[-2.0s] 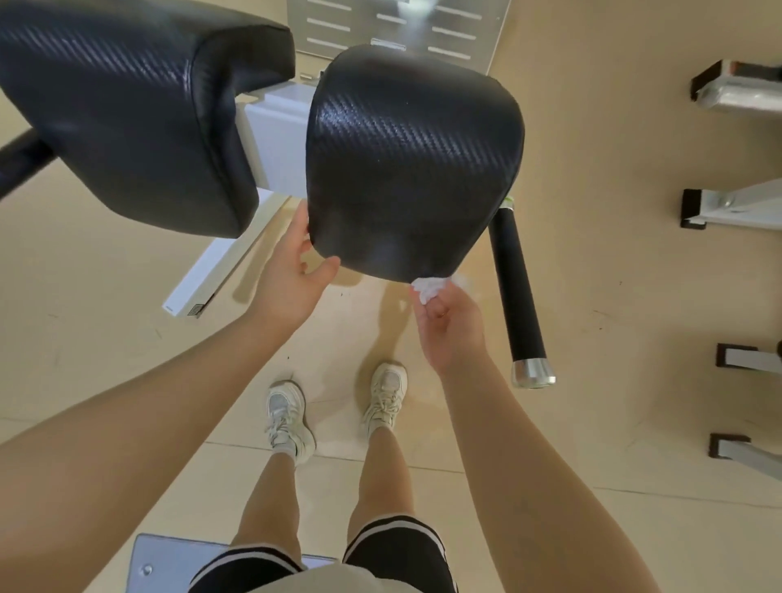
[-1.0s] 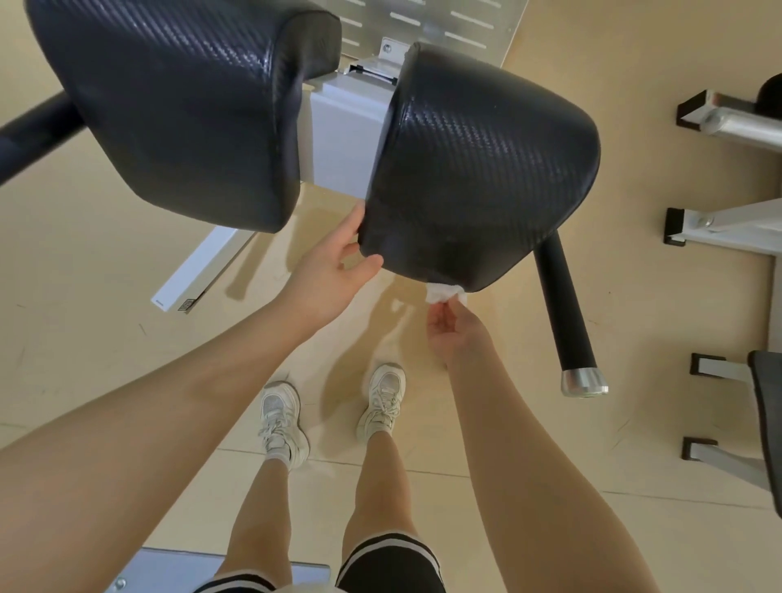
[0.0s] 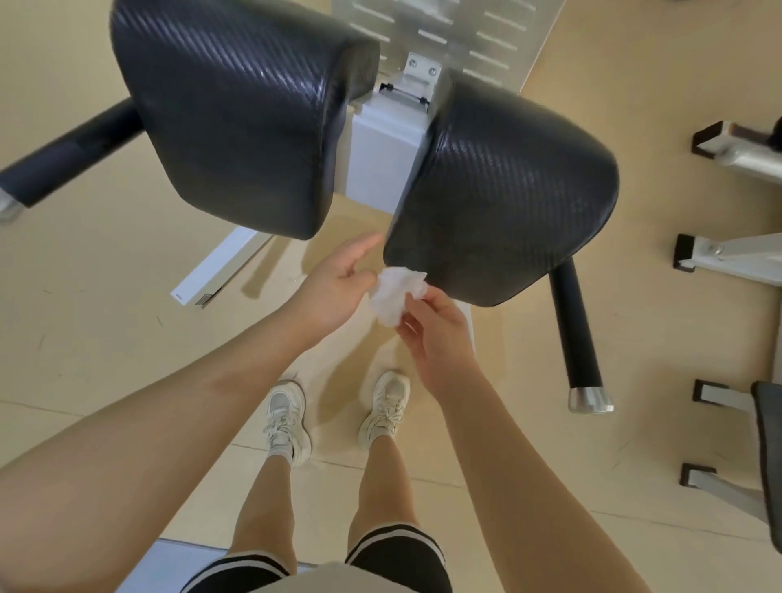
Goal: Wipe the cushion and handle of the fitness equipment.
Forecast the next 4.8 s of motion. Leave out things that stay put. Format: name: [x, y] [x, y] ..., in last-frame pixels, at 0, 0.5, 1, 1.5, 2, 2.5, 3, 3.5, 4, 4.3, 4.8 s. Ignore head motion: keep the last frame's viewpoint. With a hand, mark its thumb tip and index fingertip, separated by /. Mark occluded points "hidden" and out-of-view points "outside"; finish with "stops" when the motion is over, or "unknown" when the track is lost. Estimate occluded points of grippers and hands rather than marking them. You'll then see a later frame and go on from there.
small white wet wipe: [397, 293] [361, 251] [325, 209] [374, 309] [624, 349] [569, 273] [597, 289] [565, 281] [538, 275] [573, 367] [568, 288]
left hand: [370, 268]/[385, 224] [307, 268]/[317, 237] [245, 236]/[233, 205] [360, 290]/[370, 279] [609, 324]/[612, 323] [570, 315]/[571, 289] [570, 316]/[559, 290] [549, 318]/[552, 304] [516, 318]/[525, 307] [536, 321]/[541, 308] [582, 356]/[560, 296]
right hand: [404, 298]/[400, 290] [400, 231]/[393, 253] [341, 205]/[330, 205] [392, 292]/[376, 298] [639, 343]/[648, 328] [578, 273]/[564, 266] [617, 291]/[593, 292] [586, 359]/[573, 356] [542, 260]/[533, 257] [570, 341]/[553, 346] [554, 296]/[544, 286]

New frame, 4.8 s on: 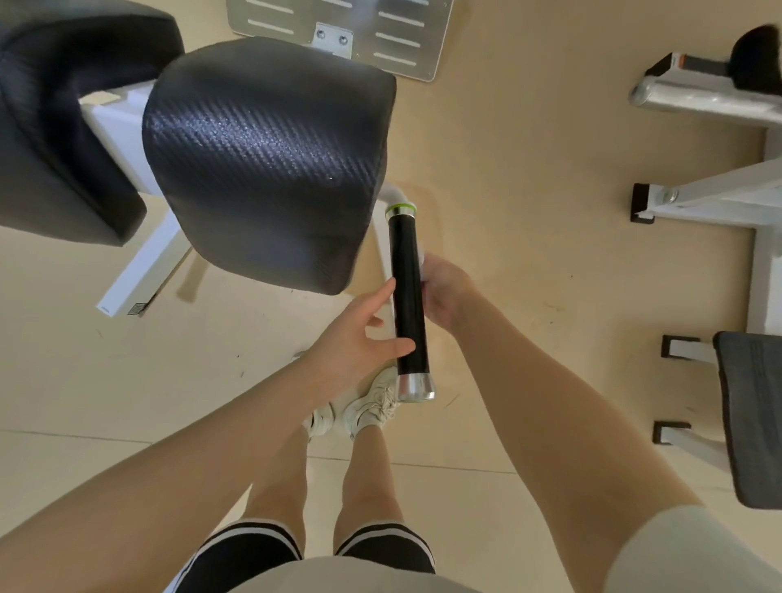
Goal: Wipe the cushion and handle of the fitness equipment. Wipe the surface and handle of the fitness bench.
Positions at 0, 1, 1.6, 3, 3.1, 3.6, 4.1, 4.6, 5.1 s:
small white wet wipe: [423, 264] [759, 471] outside outside outside outside outside outside outside
left hand: [413, 340]/[398, 275] [736, 450]/[760, 460] outside outside outside outside outside outside outside
right hand: [410, 274]/[394, 265] [776, 469]/outside outside outside outside outside outside outside outside

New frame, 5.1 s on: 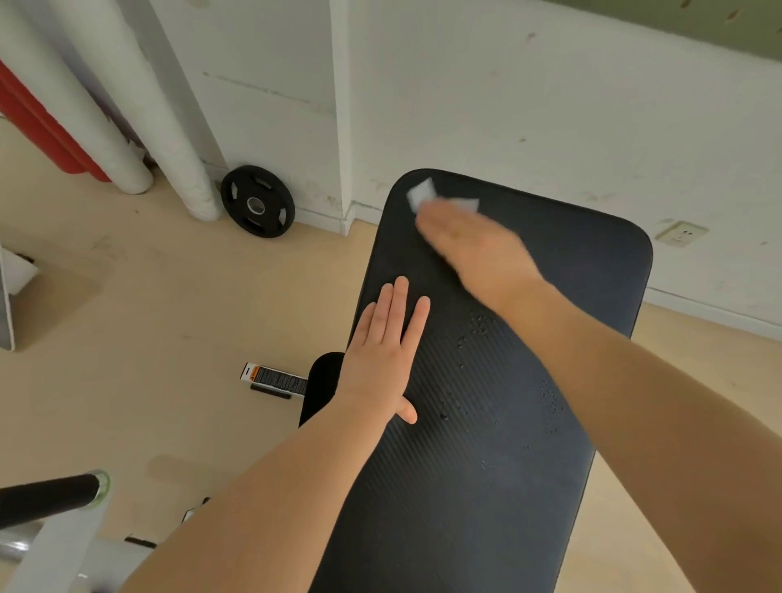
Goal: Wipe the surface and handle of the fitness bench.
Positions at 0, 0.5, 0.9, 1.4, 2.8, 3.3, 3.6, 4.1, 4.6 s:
small white wet wipe: [431, 198] [408, 226] [437, 271] [460, 271] [571, 232] [575, 292] [591, 271] [589, 290] [555, 344]
left hand: [422, 404]/[420, 289] [419, 404]/[419, 286] [422, 404]/[419, 286] [419, 404]/[418, 286] [487, 424]/[483, 311] [507, 430]/[475, 319] [507, 430]/[474, 318] [505, 434]/[474, 319] [510, 437]/[476, 319]
right hand: [450, 239]/[427, 217] [445, 266]/[404, 241] [465, 324]/[429, 292] [489, 312]/[451, 289] [593, 259]/[560, 225] [606, 326]/[567, 303] [613, 310]/[583, 281] [612, 331]/[587, 304] [578, 390]/[551, 345]

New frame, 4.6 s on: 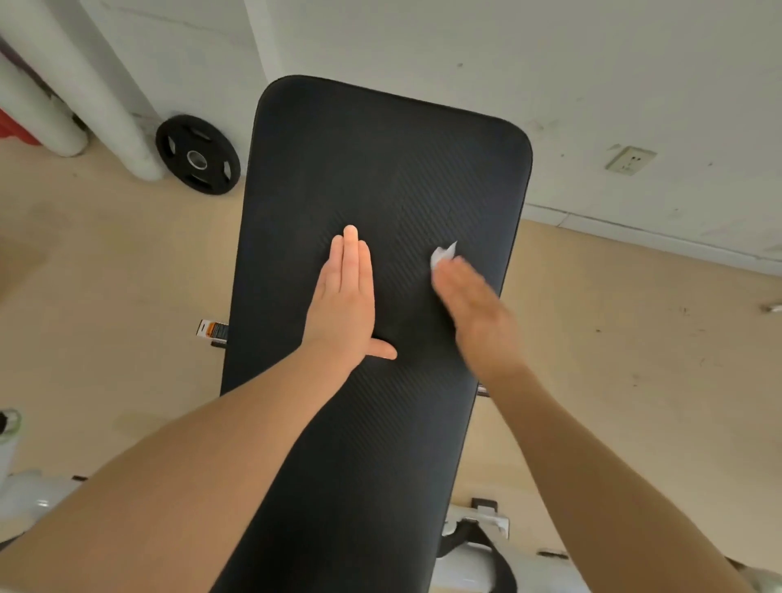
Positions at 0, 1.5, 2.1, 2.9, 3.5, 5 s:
small white wet wipe: [442, 256] [285, 283] [257, 278] [251, 226] [290, 256] [342, 371]
left hand: [403, 348]/[359, 235] [271, 337]/[259, 244] [222, 355]/[202, 282] [241, 387]/[226, 313] [245, 387]/[223, 315] [289, 386]/[277, 301]
right hand: [464, 297]/[440, 258] [312, 338]/[280, 305] [293, 333]/[259, 299] [304, 279]/[258, 237] [335, 293]/[296, 272] [335, 422]/[326, 382]

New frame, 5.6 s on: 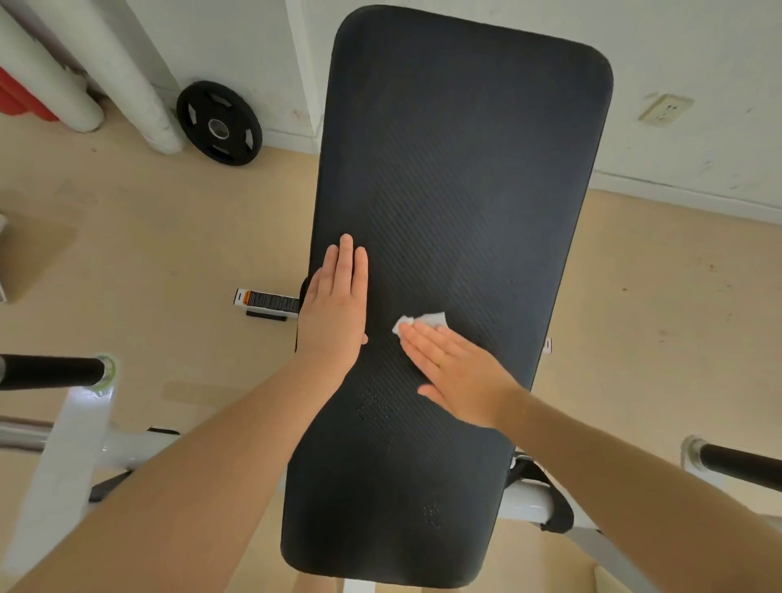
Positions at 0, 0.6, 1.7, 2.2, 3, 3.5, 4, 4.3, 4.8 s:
small white wet wipe: [422, 322] [449, 337] [509, 280] [511, 273] [501, 279] [432, 366] [398, 310] [412, 247] [339, 232]
left hand: [365, 329]/[357, 242] [362, 325]/[361, 241] [445, 355]/[425, 255] [439, 358]/[422, 255] [436, 372]/[410, 276] [381, 417]/[364, 314] [366, 379]/[355, 313] [339, 362]/[324, 305] [288, 357]/[284, 301]
right hand: [418, 383]/[410, 329] [442, 402]/[438, 344] [503, 338]/[511, 279] [508, 309]/[516, 256] [502, 299]/[516, 254] [446, 390]/[439, 346] [392, 355]/[400, 304] [396, 277]/[418, 225] [332, 257]/[342, 200]

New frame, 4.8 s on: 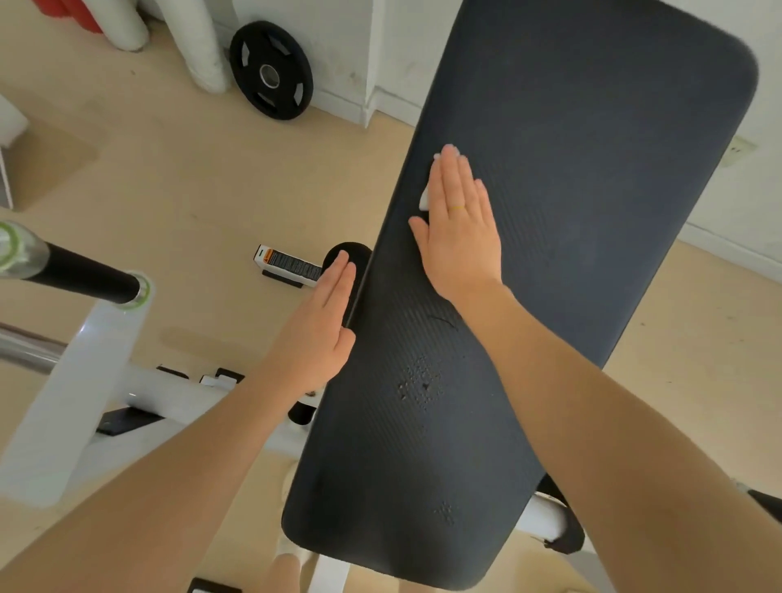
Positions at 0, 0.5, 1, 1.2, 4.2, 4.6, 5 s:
small white wet wipe: [428, 191] [361, 351] [393, 368] [395, 355] [482, 451] [532, 404] [576, 361]
left hand: [343, 315]/[351, 253] [319, 332]/[332, 271] [339, 361]/[355, 300] [342, 367]/[360, 308] [456, 425]/[481, 344] [478, 433]/[522, 358] [471, 436]/[511, 359]
right hand: [413, 217]/[440, 156] [370, 384]/[362, 329] [375, 419]/[378, 366] [406, 372]/[404, 330] [492, 471]/[482, 452] [532, 421]/[534, 420] [598, 373]/[580, 361]

